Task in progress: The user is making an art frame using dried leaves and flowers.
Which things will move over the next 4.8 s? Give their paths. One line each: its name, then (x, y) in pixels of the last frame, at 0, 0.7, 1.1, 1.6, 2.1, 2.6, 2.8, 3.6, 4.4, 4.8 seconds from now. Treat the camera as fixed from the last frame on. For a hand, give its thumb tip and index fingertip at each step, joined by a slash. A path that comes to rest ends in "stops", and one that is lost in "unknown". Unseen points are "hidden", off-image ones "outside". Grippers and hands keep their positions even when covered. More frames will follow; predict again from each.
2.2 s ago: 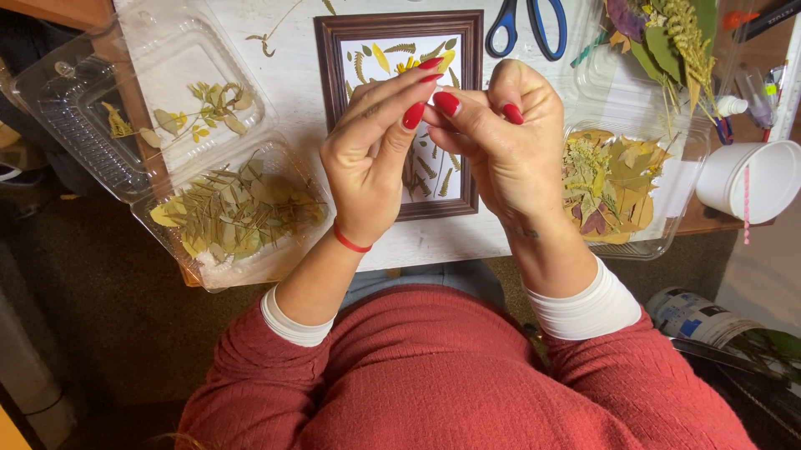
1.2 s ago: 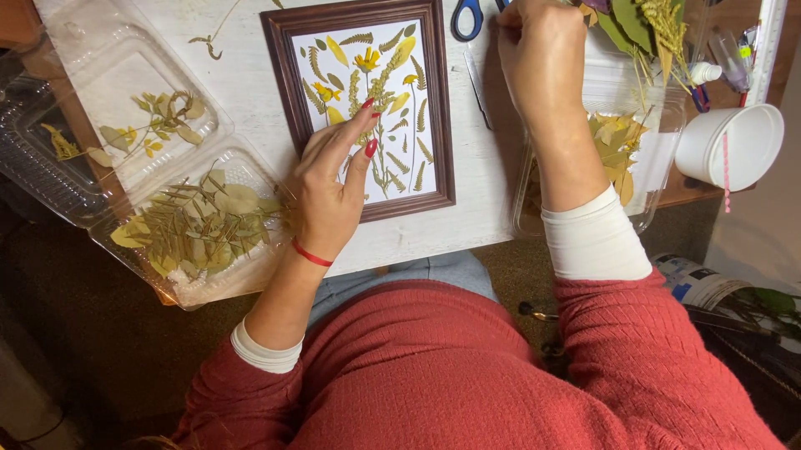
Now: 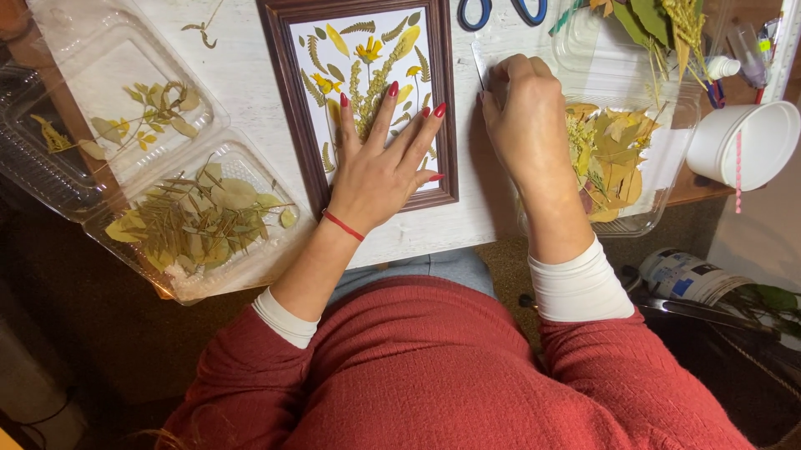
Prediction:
metal tweezers: (481, 72) (487, 65) (513, 48) (534, 51) (466, 52) (429, 60) (430, 61) (436, 57) (488, 69) (493, 68)
small dried fern leaf: (425, 103) (425, 103) (425, 103) (425, 103) (425, 103) (425, 103) (425, 103) (422, 109) (470, 109) (470, 108)
left hand: (438, 176)/(439, 112) (436, 176)/(438, 115) (426, 170)/(413, 105) (421, 184)/(401, 121) (442, 208)/(437, 143) (438, 202)/(436, 138) (437, 204)/(432, 141) (437, 189)/(425, 126) (366, 173)/(369, 105) (337, 162)/(366, 105)
right hand: (489, 94)/(500, 72) (489, 90)/(502, 68) (509, 66)/(510, 64) (544, 28)/(540, 34) (464, 54)/(467, 51) (426, 67)/(441, 57) (433, 60)/(449, 58) (438, 51)/(451, 54) (490, 51)/(499, 51) (497, 47)/(506, 51)

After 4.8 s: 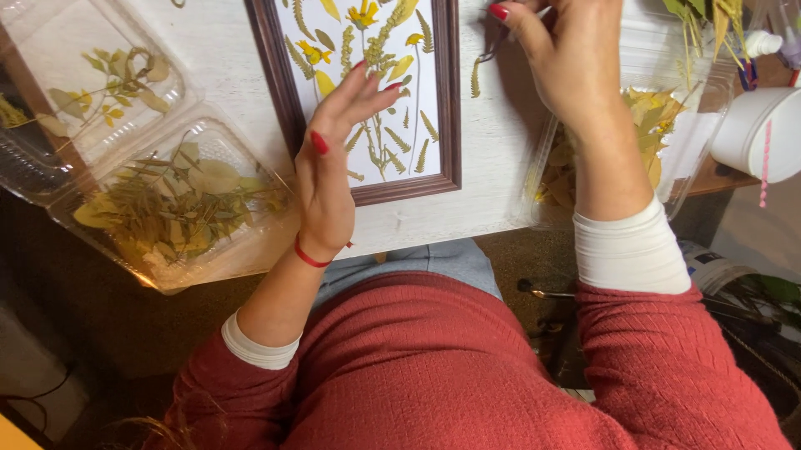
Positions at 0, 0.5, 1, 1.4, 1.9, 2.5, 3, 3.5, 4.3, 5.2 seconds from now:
metal tweezers: (503, 32) (554, 26) (521, 63) (516, 68) (516, 69) (516, 63) (510, 64) (508, 74) (477, 47) (439, 57)
left hand: (319, 137)/(355, 71) (305, 140)/(387, 96) (313, 145)/(407, 112) (317, 147)/(407, 111) (333, 150)/(407, 111) (331, 148)/(404, 111) (337, 147)/(407, 108) (351, 149)/(407, 108) (366, 181)/(351, 105) (429, 199)/(417, 130)
right hand: (510, 8)/(519, 12) (539, 26)/(553, 13) (494, 78)/(520, 54) (485, 80)/(512, 62) (481, 74)/(510, 66) (488, 73)/(513, 56) (479, 69)/(501, 68) (475, 78)/(497, 80) (476, 42)/(488, 33) (446, 49)/(459, 57)

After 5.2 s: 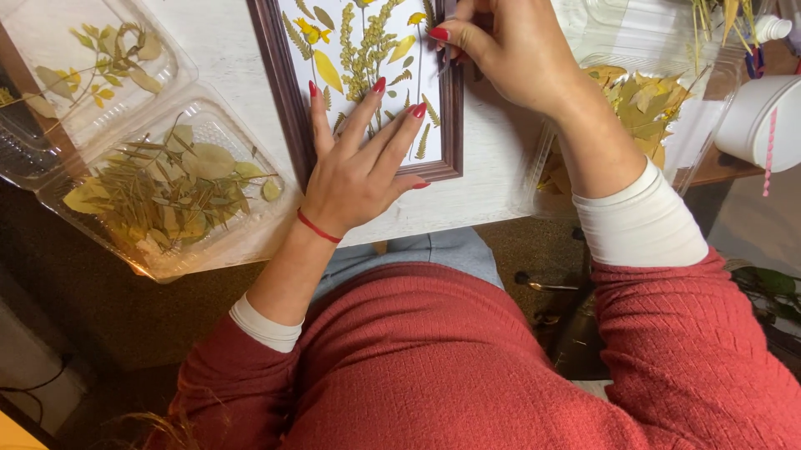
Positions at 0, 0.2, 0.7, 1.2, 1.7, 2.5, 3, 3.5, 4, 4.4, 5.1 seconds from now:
metal tweezers: (443, 37) (441, 34) (441, 25) (441, 25) (438, 26) (442, 28) (556, 13) (529, 16) (533, 30) (490, 33) (481, 31)
small dried fern leaf: (487, 47) (487, 47) (487, 47) (487, 47) (487, 47) (487, 47) (487, 47) (487, 47) (481, 63) (434, 65) (442, 64)
left hand: (431, 185)/(420, 113) (440, 182)/(431, 110) (448, 193)/(441, 111) (452, 199)/(448, 109) (451, 200)/(451, 107) (450, 198)/(450, 107) (458, 201)/(460, 112) (484, 209)/(481, 121) (449, 222)/(436, 139) (442, 202)/(409, 97) (443, 186)/(429, 62)
right hand: (450, 29)/(463, 37) (444, 30)/(459, 30) (438, 32)/(449, 13) (439, 33)/(451, 18) (437, 34)/(445, 12) (440, 37)/(447, 14) (545, 18)/(568, 3) (513, 25)/(538, 7) (513, 38)/(529, 23) (472, 42)/(488, 27) (466, 40)/(486, 25)

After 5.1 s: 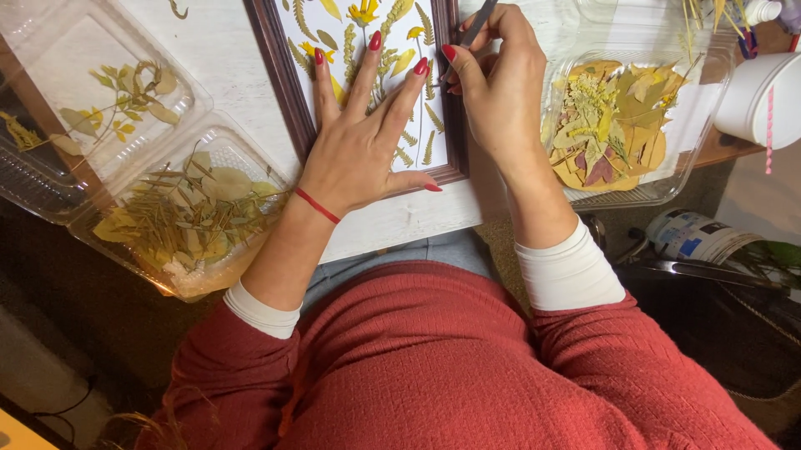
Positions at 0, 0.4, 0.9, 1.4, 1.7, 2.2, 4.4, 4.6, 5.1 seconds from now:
metal tweezers: (468, 37) (469, 36) (469, 36) (506, 51) (449, 123) (440, 119) (492, 28) (487, 46) (480, 90)
small roll of white tape: hidden hidden hidden hidden hidden hidden outside outside (412, 150)
left hand: (441, 190)/(419, 72) (445, 189)/(431, 71) (447, 190)/(432, 72) (452, 190)/(432, 64) (459, 180)/(431, 49) (413, 178)/(363, 36) outside outside (411, 185)/(416, 137)
right hand: (454, 47)/(473, 32) (453, 45)/(475, 34) (455, 46)/(476, 33) (488, 64)/(498, 52) (462, 124)/(463, 119) (436, 130)/(435, 97) (478, 58)/(505, 22) (487, 65)/(505, 33) (441, 132)/(440, 120)

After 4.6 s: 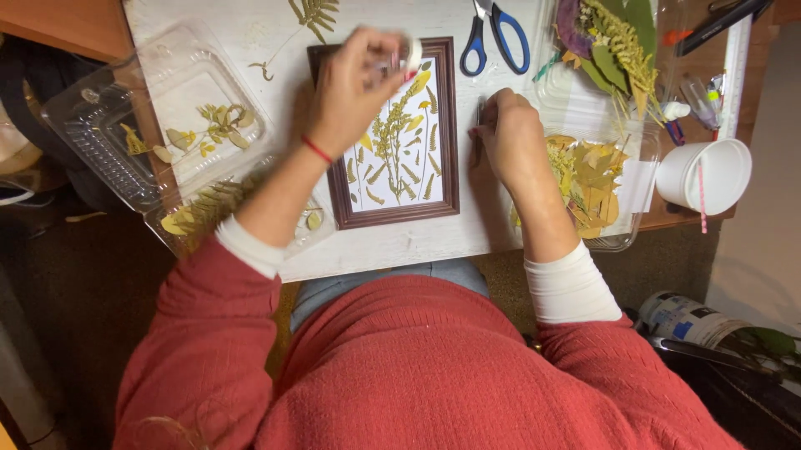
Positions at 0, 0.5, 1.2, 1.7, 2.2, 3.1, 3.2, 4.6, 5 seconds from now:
metal tweezers: (482, 117) (476, 159) stops
small roll of white tape: (411, 54) (426, 176) (408, 195) (383, 195) (364, 192) (400, 216) (403, 218) (406, 209) (389, 86)
blue-handled scissors: (491, 27) (491, 27) (491, 27) (475, 44) (480, 85) (491, 168) (490, 168) (492, 162) (540, 85)
left hand: (410, 71)/(401, 51) (424, 198)/(430, 162) (410, 214)/(416, 188) (387, 211)/(387, 183) (369, 211)/(367, 180) (404, 232)/(412, 205) (406, 233)/(412, 206) (409, 219)/(415, 197) (381, 119)/(379, 87)
right hand: (482, 130)/(494, 109) (448, 167)/(447, 158) (442, 176)/(437, 168) (477, 67)/(484, 43) unknown

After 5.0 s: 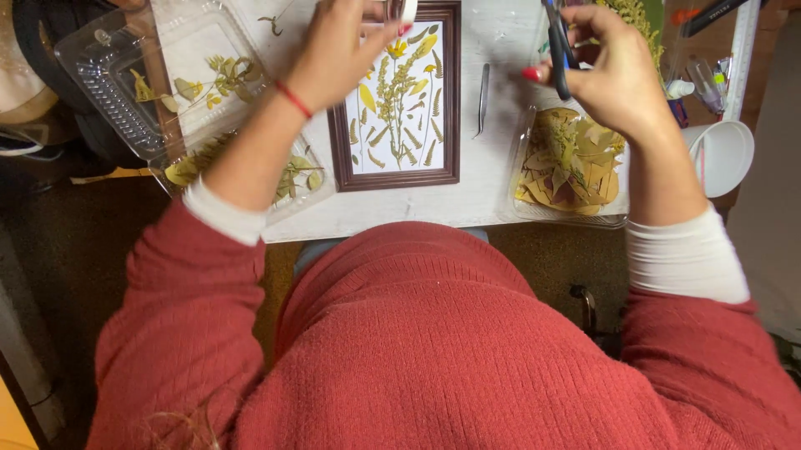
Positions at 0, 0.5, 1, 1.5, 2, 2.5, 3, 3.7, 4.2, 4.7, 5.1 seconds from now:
blue-handled scissors: (557, 37) (493, 5) (486, 10) hidden hidden hidden hidden hidden hidden hidden hidden
right hand: (533, 75)/(554, 22) (479, 24)/outside (484, 21)/outside outside/(475, 2) (466, 62)/(492, 72) (458, 72)/(490, 86) (457, 75)/(490, 87) (453, 76)/(483, 87) (451, 75)/(480, 85) stops

